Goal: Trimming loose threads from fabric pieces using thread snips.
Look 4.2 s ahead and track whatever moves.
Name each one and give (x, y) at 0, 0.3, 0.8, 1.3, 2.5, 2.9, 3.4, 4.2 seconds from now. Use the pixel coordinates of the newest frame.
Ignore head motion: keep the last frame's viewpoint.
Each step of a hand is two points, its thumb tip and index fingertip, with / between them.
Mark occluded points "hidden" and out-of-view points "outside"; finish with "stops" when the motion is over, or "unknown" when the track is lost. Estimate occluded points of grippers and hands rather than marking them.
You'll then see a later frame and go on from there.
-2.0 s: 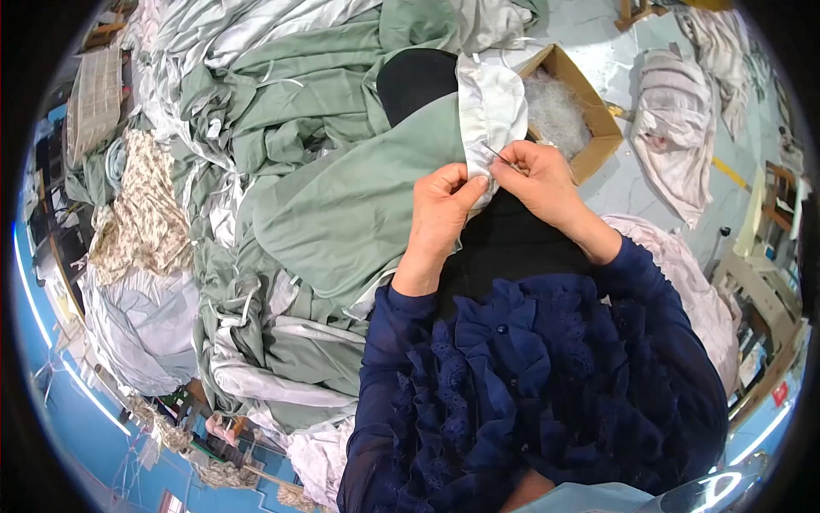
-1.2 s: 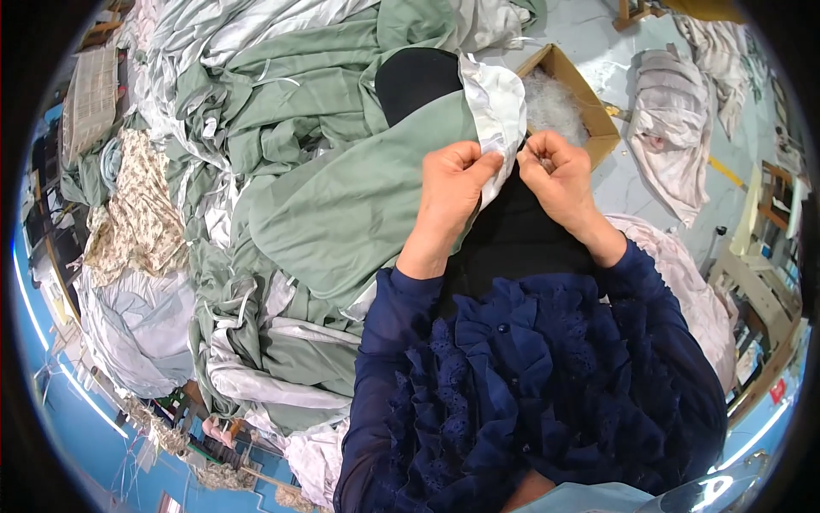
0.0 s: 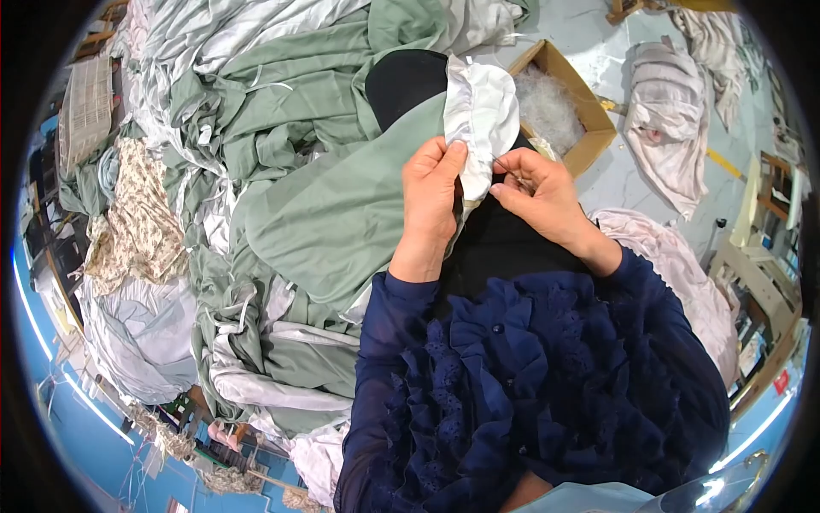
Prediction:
black thread snips: (516, 180) (512, 178) (506, 181) (529, 179) (517, 79) (564, 73) (504, 110) (516, 99)
left hand: (460, 141)/(469, 149) (446, 136)/(457, 143) (445, 136)/(457, 145) (444, 136)/(455, 144) (456, 186)/(455, 191) (455, 186)/(455, 188) (459, 141)/(450, 137) (453, 110)/(453, 119)
right hand: (495, 191)/(494, 172) (489, 189)/(491, 175) (488, 191)/(495, 180) (504, 178)/(510, 179) (499, 86)/(510, 83) (561, 65)/(568, 64) (495, 124)/(489, 96) (493, 113)/(500, 126)

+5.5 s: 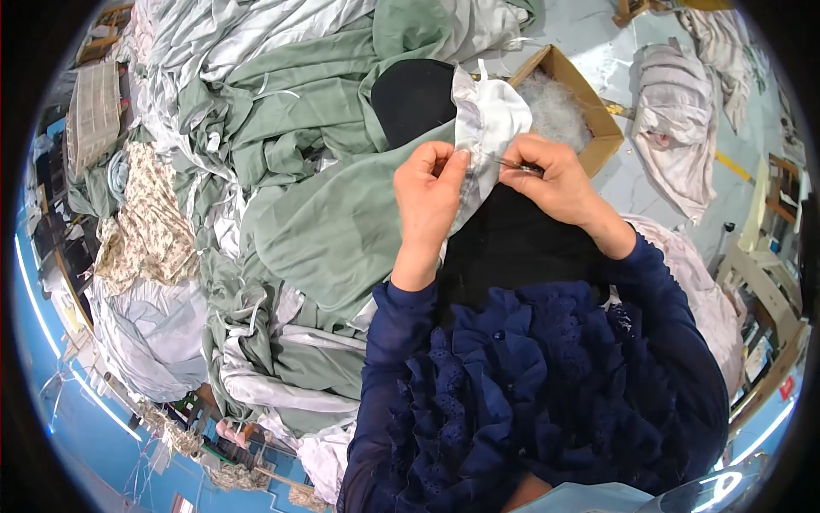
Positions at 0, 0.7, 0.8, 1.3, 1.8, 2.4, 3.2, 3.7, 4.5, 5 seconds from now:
black thread snips: (520, 165) (585, 136) (605, 125) (588, 104) (500, 58) (494, 71) (461, 129) (509, 101) (662, 109) (594, 93)
left hand: (463, 151)/(459, 160) (455, 156)/(455, 161) (454, 156)/(453, 161) (446, 162)/(446, 169) (453, 183)/(452, 181) (451, 180)/(450, 189) (450, 173)/(449, 181) (446, 125)/(445, 149) (439, 126)/(443, 148) (445, 155)/(444, 163)
right hand: (503, 175)/(507, 170) (586, 136)/(582, 128) (605, 127)/(603, 120) (575, 99)/(571, 90) (474, 72)/(477, 68) (463, 82)/(462, 66) (471, 130)/(465, 118) (482, 120)/(487, 119) (660, 83)/(660, 88) (583, 93)/(584, 74)

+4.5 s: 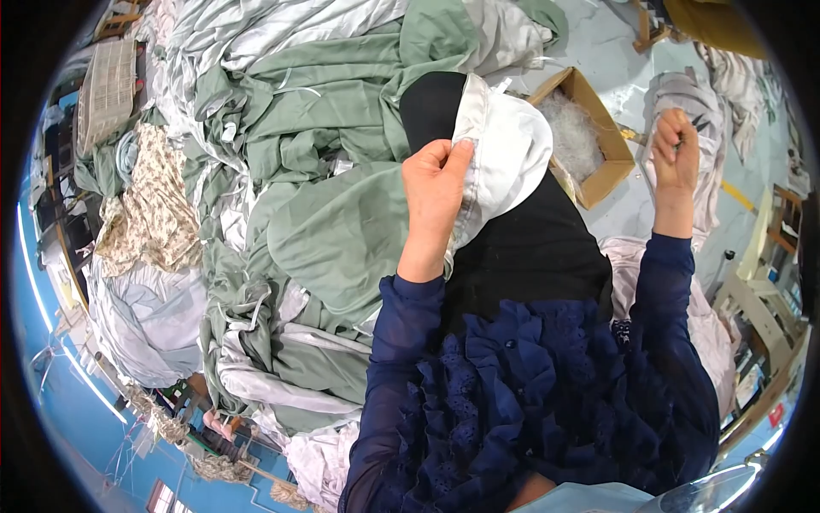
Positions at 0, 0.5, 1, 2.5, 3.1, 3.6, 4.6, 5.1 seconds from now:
black thread snips: (674, 141) (611, 120) (500, 74) (507, 83) (587, 66) (530, 92) (506, 6) (511, 104)
left hand: (465, 142)/(466, 165) (468, 172)/(466, 180) (470, 178)/(469, 184) (471, 178)/(467, 186) (468, 177)/(466, 185) (473, 199)/(475, 197) (461, 207)/(463, 208) (463, 206)/(463, 210)
right hand: (674, 116)/(674, 121) (600, 120)/(602, 101) (495, 87)/(497, 82) (496, 90)/(496, 85) (580, 71)/(581, 70) (517, 85)/(512, 66) (493, 18)/(500, 16) (489, 115)/(472, 103)

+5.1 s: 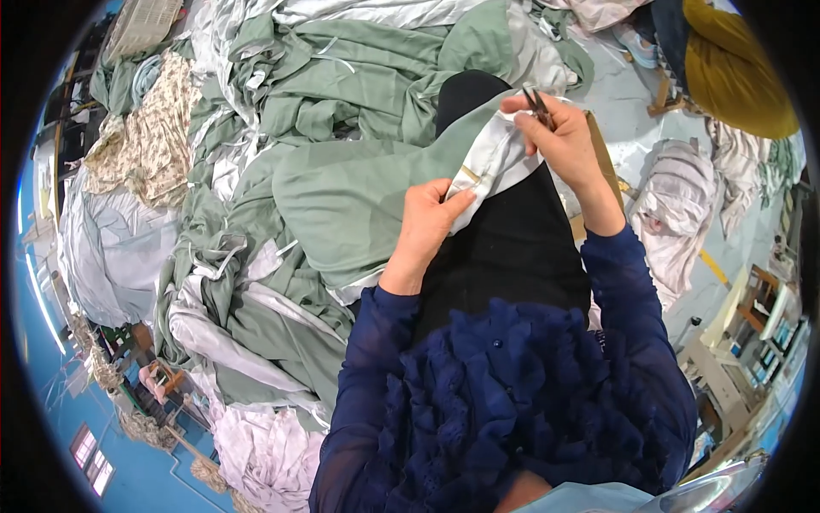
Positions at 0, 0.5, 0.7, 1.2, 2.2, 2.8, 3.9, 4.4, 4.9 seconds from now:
black thread snips: (541, 112) (509, 161) (510, 168) (491, 186) (508, 181) (529, 175) (509, 177) (500, 173) (518, 170)
left hand: (471, 194)/(469, 199) (470, 195)/(472, 198) (470, 189)/(475, 188) (472, 192)/(479, 186) (483, 183)/(488, 189) (485, 186)/(485, 197) (481, 167)/(487, 167) stops
right hand: (520, 116)/(507, 103) (497, 167)/(487, 157) (498, 174)/(492, 164) (494, 190)/(488, 180) (498, 186)/(502, 177) (520, 170)/(527, 166) (501, 176)/(500, 164) (504, 177)/(507, 170) (507, 174)/(512, 172)

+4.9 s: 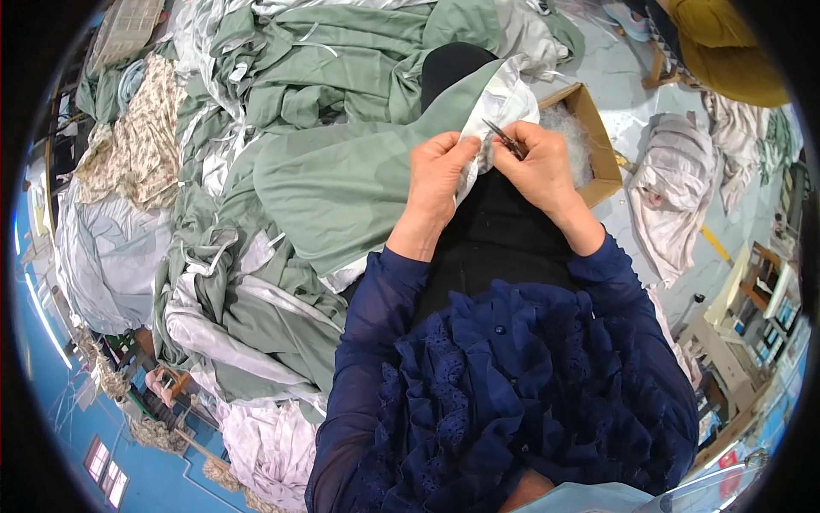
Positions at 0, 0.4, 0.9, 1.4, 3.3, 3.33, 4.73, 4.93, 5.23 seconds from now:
black thread snips: (507, 141) (500, 143) (513, 142) (503, 149) (523, 80) (522, 82) (492, 136) stops
left hand: (474, 138)/(480, 142) (480, 142)/(483, 148) (481, 143)/(484, 150) (484, 143)/(488, 150) (443, 171)/(436, 154) (455, 160)/(448, 143) (473, 137)/(472, 132) stops
right hand: (496, 146)/(501, 144) (493, 146)/(499, 140) (500, 150)/(507, 146) (494, 152)/(503, 146) (507, 96)/(514, 100) (505, 98)/(512, 101) (493, 141)/(491, 122) stops

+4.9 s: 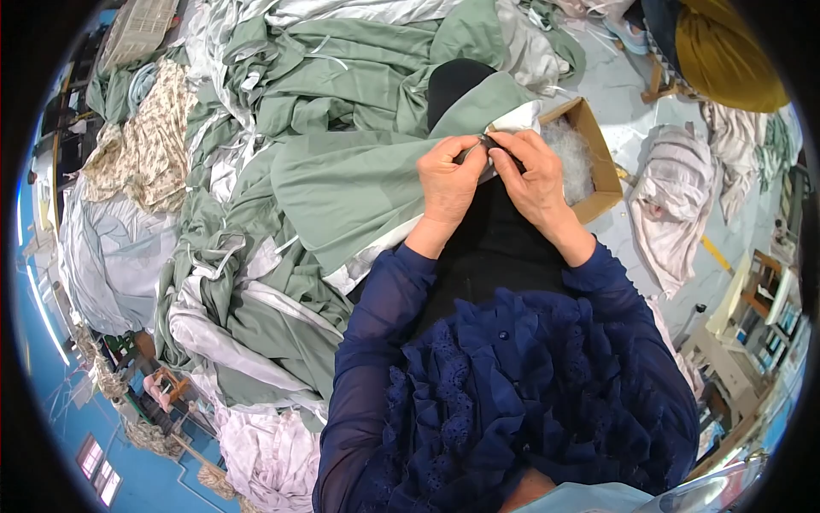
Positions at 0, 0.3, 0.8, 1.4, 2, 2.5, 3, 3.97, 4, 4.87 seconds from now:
green and white fabric piece: (384, 182) (386, 181) (385, 180) (383, 184) (404, 184) (398, 199) (405, 196) (398, 329) (387, 305) (420, 173)
black thread snips: (500, 147) (500, 147) (499, 149) (510, 154) (552, 167) (590, 169) (647, 131) hidden hidden (551, 7)
left hand: (479, 147)/(478, 143) (479, 148)/(477, 143) (479, 148)/(477, 143) (482, 159)/(483, 154) (443, 220)/(449, 220) (352, 274)/(353, 274) (365, 288)/(360, 285) (224, 459)/(218, 444) (223, 420)/(220, 409) (287, 257)/(288, 261)
right hand: (498, 151)/(496, 135) (497, 152)/(496, 135) (498, 152)/(496, 136) (505, 158)/(498, 134) (534, 165)/(542, 161) (571, 156)/(579, 155) (625, 121)/(626, 120) (758, 94)/(758, 77) (745, 70)/(740, 50) (539, 10)/(541, 12)

